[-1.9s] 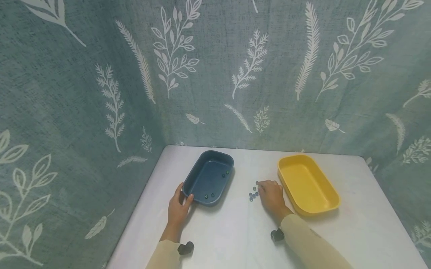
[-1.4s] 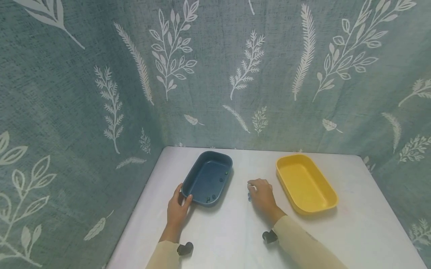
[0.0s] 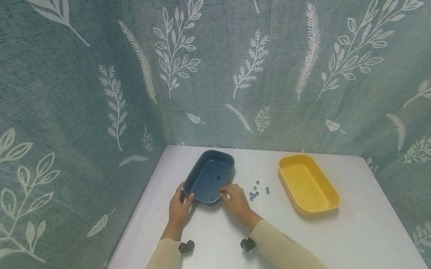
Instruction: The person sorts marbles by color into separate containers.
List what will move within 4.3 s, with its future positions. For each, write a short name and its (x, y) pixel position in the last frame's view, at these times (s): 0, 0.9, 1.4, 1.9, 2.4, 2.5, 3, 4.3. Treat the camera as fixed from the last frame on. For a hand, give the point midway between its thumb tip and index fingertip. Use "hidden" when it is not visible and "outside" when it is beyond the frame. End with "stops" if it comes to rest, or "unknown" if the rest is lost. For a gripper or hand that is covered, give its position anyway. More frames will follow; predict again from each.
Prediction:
green glass marble: (222, 192) (216, 197) (210, 192) hidden hidden hidden hidden hidden
right hand: (214, 191) (209, 197) (209, 196) (221, 193) (241, 187) (243, 186) stops

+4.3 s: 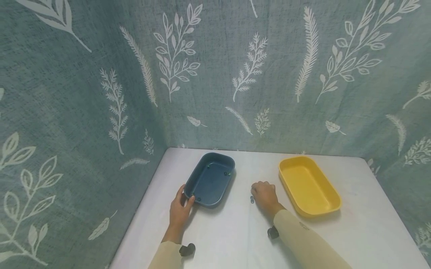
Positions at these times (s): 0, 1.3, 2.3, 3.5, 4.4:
green glass marble: (255, 190) (234, 189) (219, 197) (218, 201) hidden
right hand: (246, 188) (226, 188) (211, 196) (212, 200) (242, 200)

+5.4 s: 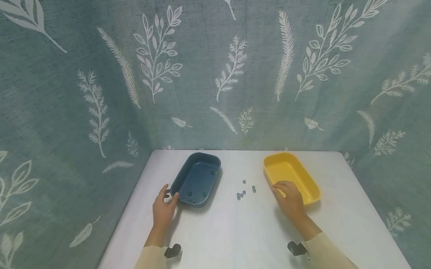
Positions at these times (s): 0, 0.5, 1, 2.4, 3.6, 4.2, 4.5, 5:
light blue marble: (238, 198) (238, 198) (238, 198) (238, 198) (237, 196) (243, 187) (252, 186) (263, 185)
left hand: (169, 188) (176, 180) (203, 182) (234, 195) (234, 194) (244, 187) (253, 187) (268, 189)
right hand: (267, 188) (295, 191) (307, 194) stops

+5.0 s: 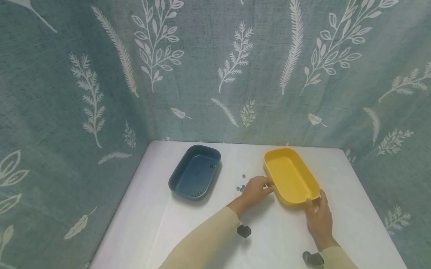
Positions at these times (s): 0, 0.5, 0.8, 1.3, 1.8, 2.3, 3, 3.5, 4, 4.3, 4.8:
light blue marble: (269, 185) (277, 189) (281, 191) (285, 193) (290, 162) stops
left hand: (269, 186) (275, 190) (278, 191) (281, 194) (276, 195) (253, 193) (236, 187) (234, 187) (235, 187) (234, 186) (236, 183)

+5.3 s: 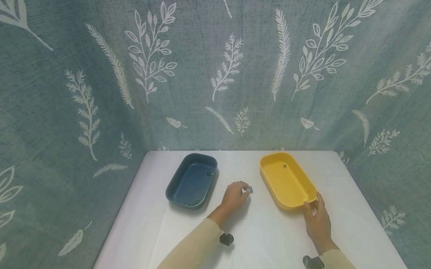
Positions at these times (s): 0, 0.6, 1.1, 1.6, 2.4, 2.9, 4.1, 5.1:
light blue marble: (246, 188) (259, 188) (269, 189) (275, 191) (279, 194) (280, 195) (292, 199) (292, 199)
left hand: (243, 189) (257, 187) (266, 188) (271, 191) (276, 195) (278, 198) (258, 196) (237, 194)

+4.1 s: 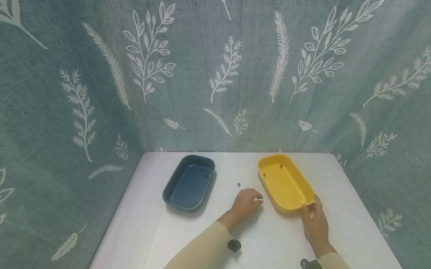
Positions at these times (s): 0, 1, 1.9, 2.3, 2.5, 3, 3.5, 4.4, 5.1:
light blue marble: hidden (236, 197) (236, 198) (236, 198) (236, 197) (238, 195) (247, 192) (262, 193) (270, 195)
left hand: (256, 198) (235, 197) (233, 197) (233, 197) (233, 196) (236, 194) (244, 192) (260, 193) (266, 195)

